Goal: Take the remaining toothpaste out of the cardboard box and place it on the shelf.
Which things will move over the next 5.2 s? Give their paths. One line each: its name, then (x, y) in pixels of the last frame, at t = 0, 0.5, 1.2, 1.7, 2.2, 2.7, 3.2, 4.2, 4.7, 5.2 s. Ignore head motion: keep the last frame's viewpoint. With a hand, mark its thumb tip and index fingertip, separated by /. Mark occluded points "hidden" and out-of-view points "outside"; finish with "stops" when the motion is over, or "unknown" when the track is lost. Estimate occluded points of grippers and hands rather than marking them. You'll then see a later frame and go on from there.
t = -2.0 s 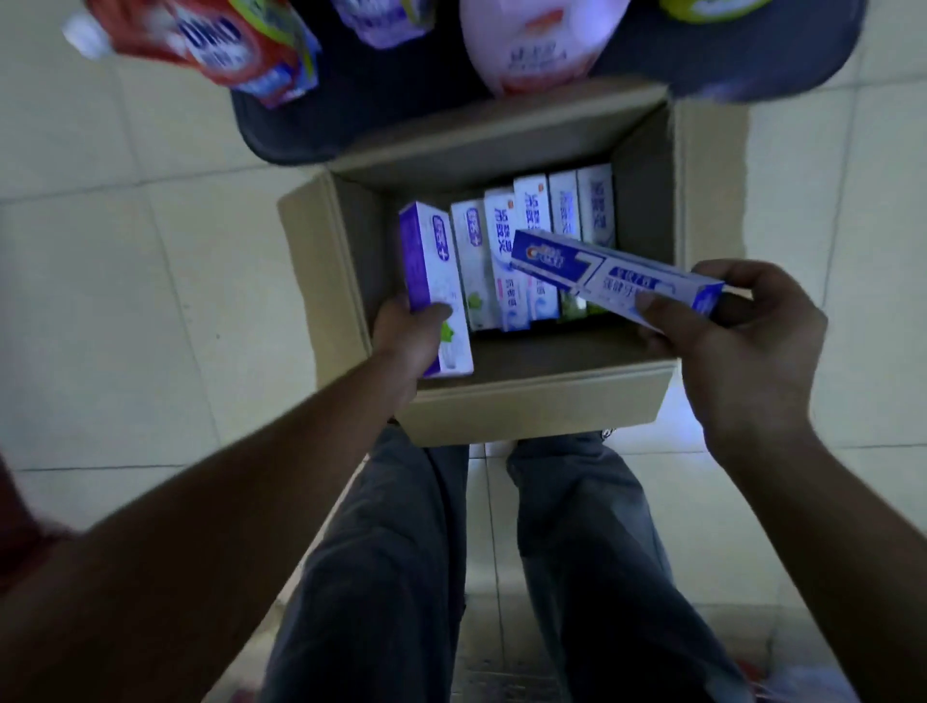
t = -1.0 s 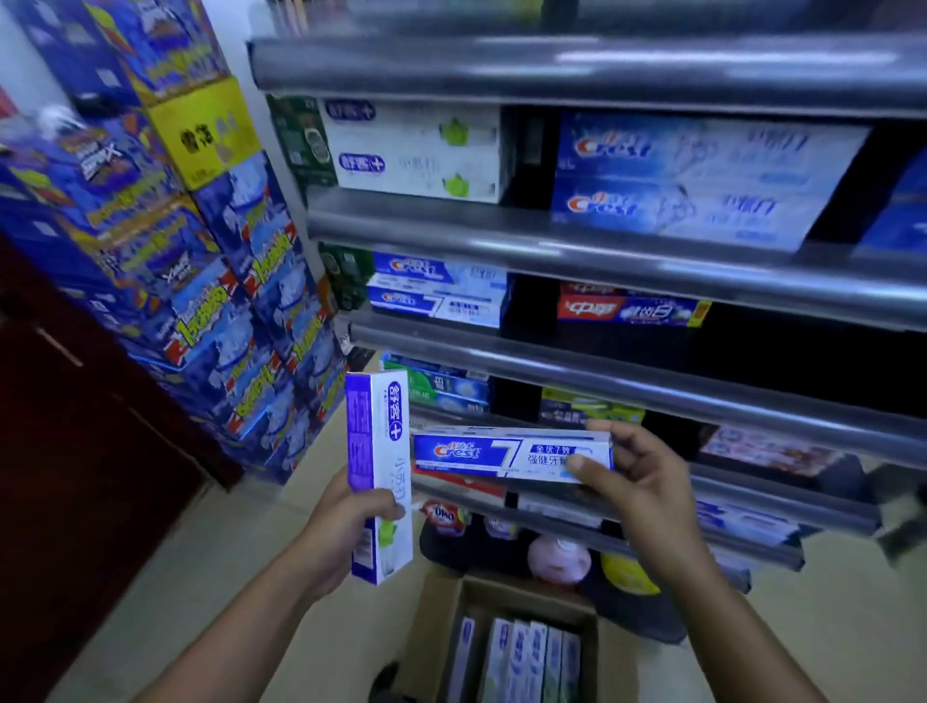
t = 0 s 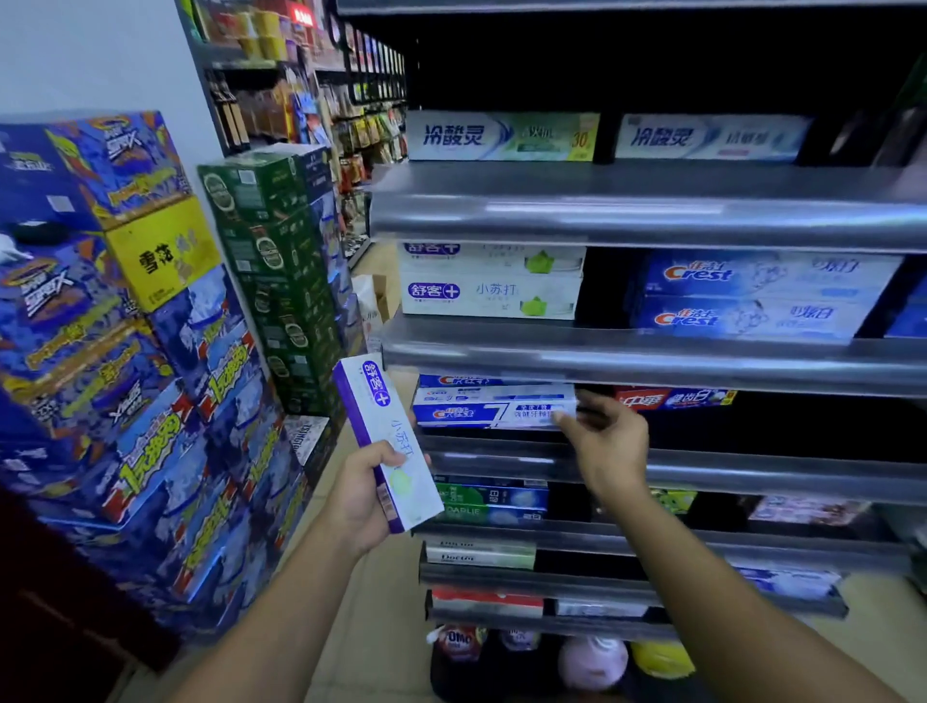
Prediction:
white and purple Saky toothpaste box: (388, 442) (389, 409) (409, 428) (640, 478) outside outside (916, 445) hidden hidden hidden
left hand: (403, 464)/(421, 432) (403, 435)/(417, 413) (436, 450)/(423, 414) (597, 471)/(579, 438) (847, 530)/(803, 487) (867, 451)/(851, 429) (837, 442)/(782, 414) outside outside outside
right hand: (555, 414)/(575, 395) (547, 394)/(558, 403) (532, 454)/(535, 440) (729, 527)/(733, 495) outside outside outside outside outside outside

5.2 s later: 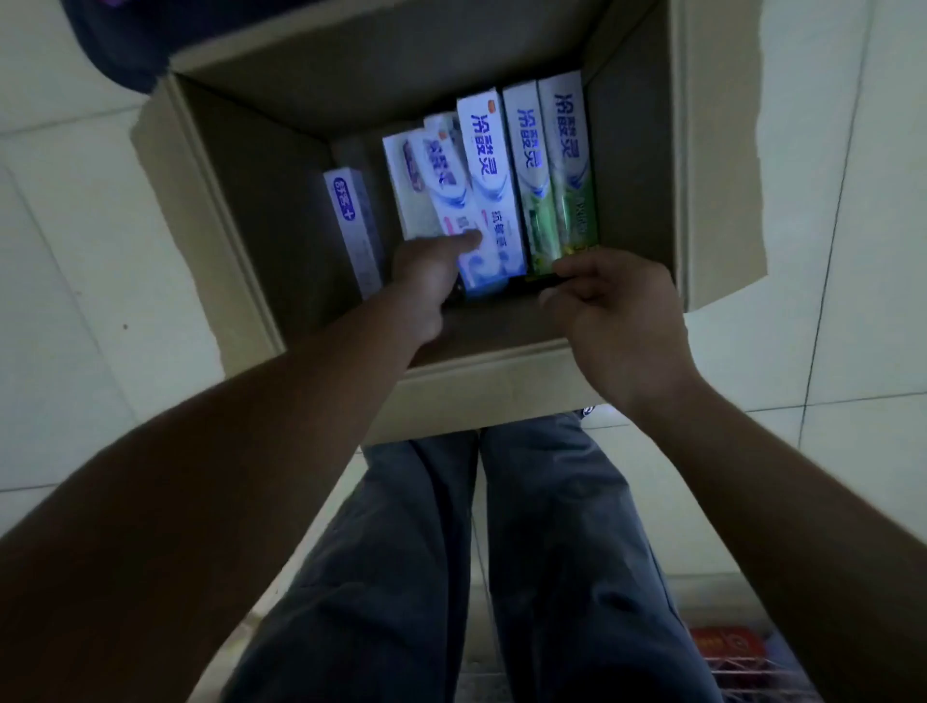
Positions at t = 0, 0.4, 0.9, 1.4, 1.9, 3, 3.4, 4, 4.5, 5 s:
white and blue Lengsuanling toothpaste box: (456, 212) (466, 235) (685, 235) (805, 151) hidden hidden hidden hidden hidden hidden
white and blue Lengsuanling toothpaste box: (492, 184) (492, 184) (498, 197) (436, 197) hidden hidden hidden hidden hidden hidden
left hand: (480, 241)/(473, 248) (484, 270)/(493, 291) (499, 174)/(478, 120) (411, 179)/(370, 124) unknown
right hand: (545, 291)/(548, 269) (486, 288)/(502, 308) (673, 290)/(685, 294) (798, 255)/(799, 241) unknown

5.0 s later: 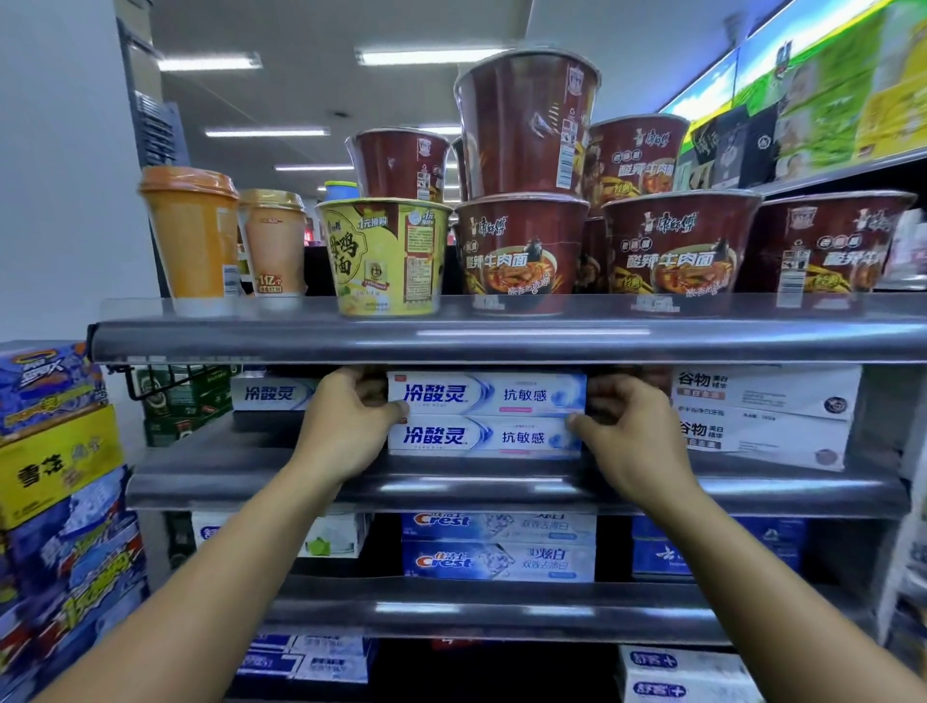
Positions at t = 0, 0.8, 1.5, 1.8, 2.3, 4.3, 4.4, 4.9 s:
left hand: (410, 402)/(402, 377) (418, 394)/(381, 400) outside outside outside unknown
right hand: (567, 411)/(576, 394) (554, 398)/(575, 404) outside outside outside outside outside outside

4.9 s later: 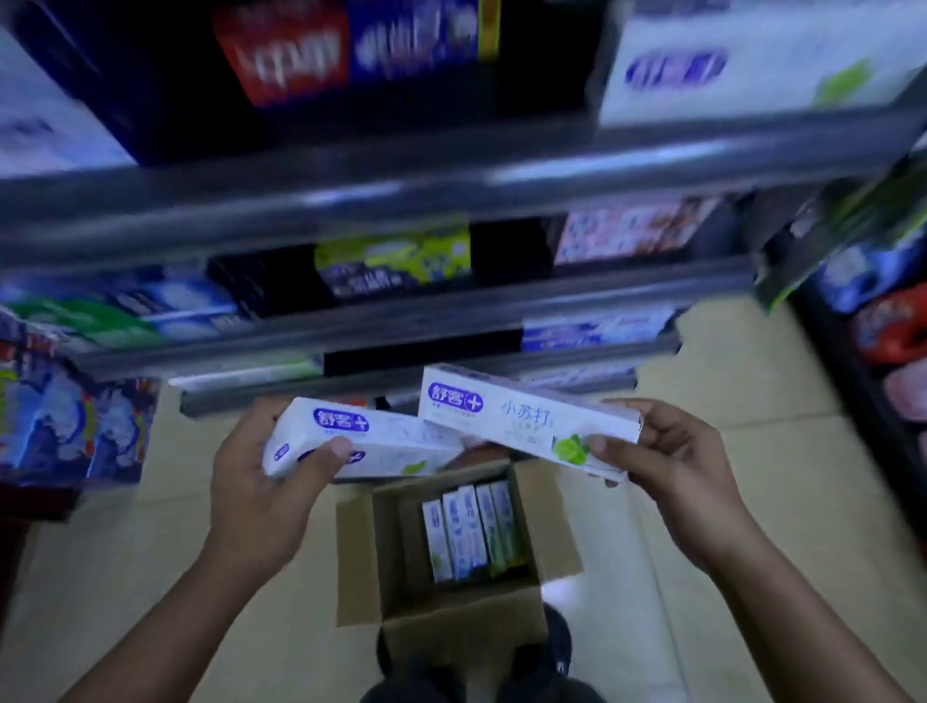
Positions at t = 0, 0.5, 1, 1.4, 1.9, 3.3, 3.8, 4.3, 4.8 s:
white and purple Saky toothpaste box: (530, 422) (726, 236) outside outside outside outside stops
white and purple Saky toothpaste box: (362, 441) (143, 638) (771, 417) (741, 307) (717, 287) outside (774, 60) (789, 49) (789, 49)
left hand: (340, 440)/(331, 418) (174, 422)/(242, 128) (853, 179)/outside (842, 57)/outside (762, 92)/outside outside (670, 63)/(604, 71) (496, 451)/(488, 421) (437, 607)/(426, 593)
right hand: (596, 455)/(594, 421) outside outside outside outside outside outside/(898, 50) (670, 352)/(670, 328) (487, 586)/(487, 594)

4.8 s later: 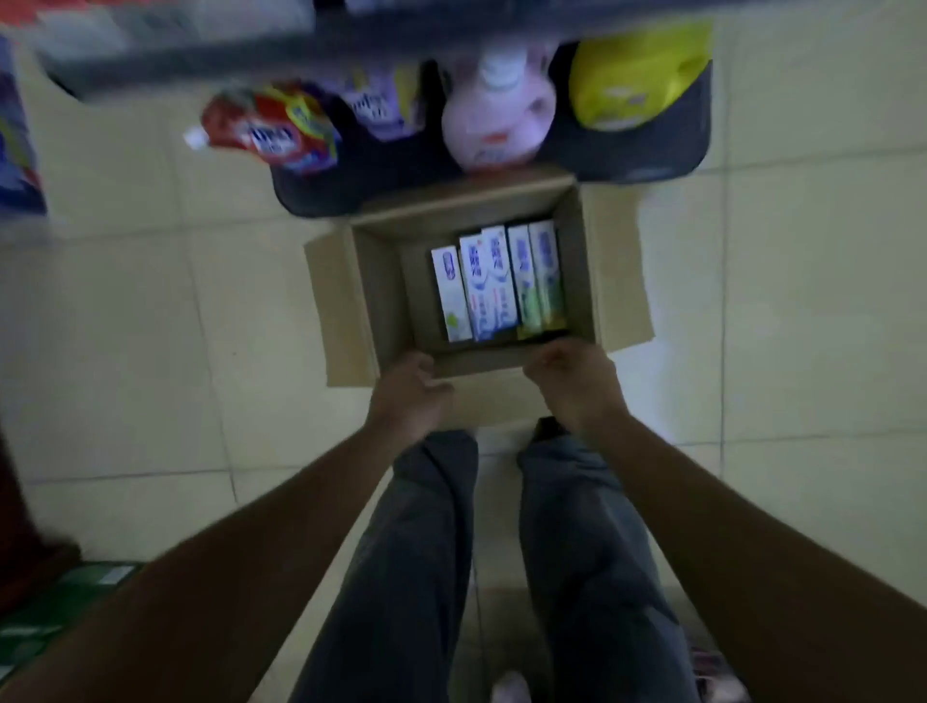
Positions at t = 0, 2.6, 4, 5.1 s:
white and purple Saky toothpaste box: (450, 294) (562, 308) hidden hidden
left hand: (454, 389)/(437, 369) (480, 276)/(467, 260) unknown
right hand: (533, 369)/(531, 379) (573, 334)/(590, 318) unknown

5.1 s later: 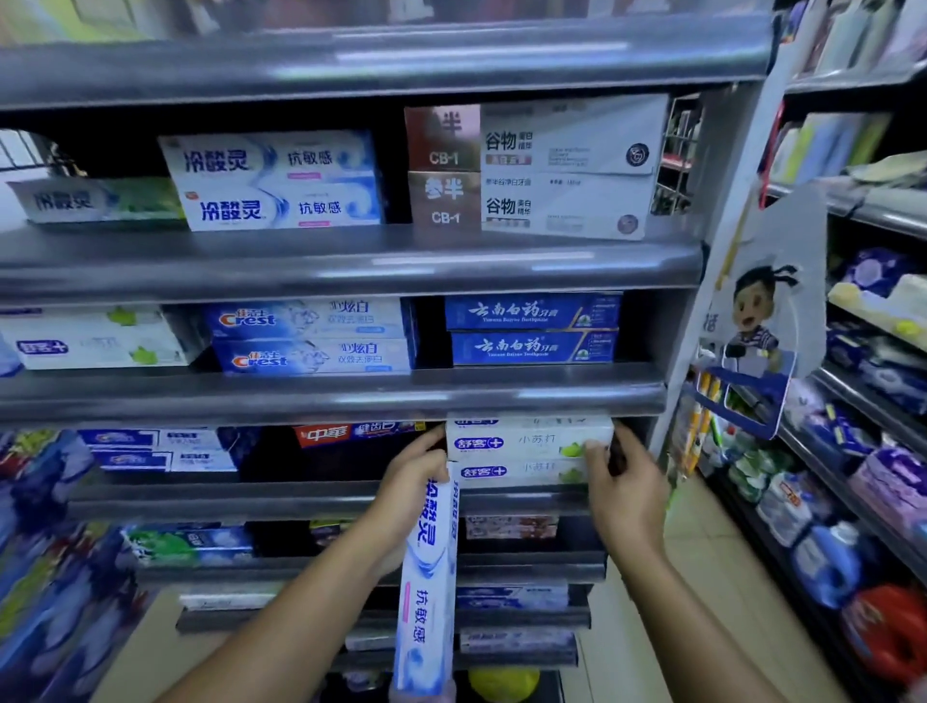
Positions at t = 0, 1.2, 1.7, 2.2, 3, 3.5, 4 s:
white and purple Saky toothpaste box: (529, 436) (476, 424) (476, 424) (476, 424) (476, 424) hidden hidden
white and blue Lengsuanling toothpaste box: (427, 583) (341, 497) (240, 271) (271, 217) (203, 234) hidden hidden
left hand: (448, 483)/(467, 436) (292, 417)/(278, 430) (85, 240)/(89, 229) (166, 200)/(164, 196) (157, 443)/(164, 429) outside outside
right hand: (599, 436)/(604, 427) (358, 546)/(358, 525) (278, 328)/(353, 261) (328, 201)/(353, 173) (345, 440)/(358, 434) outside outside

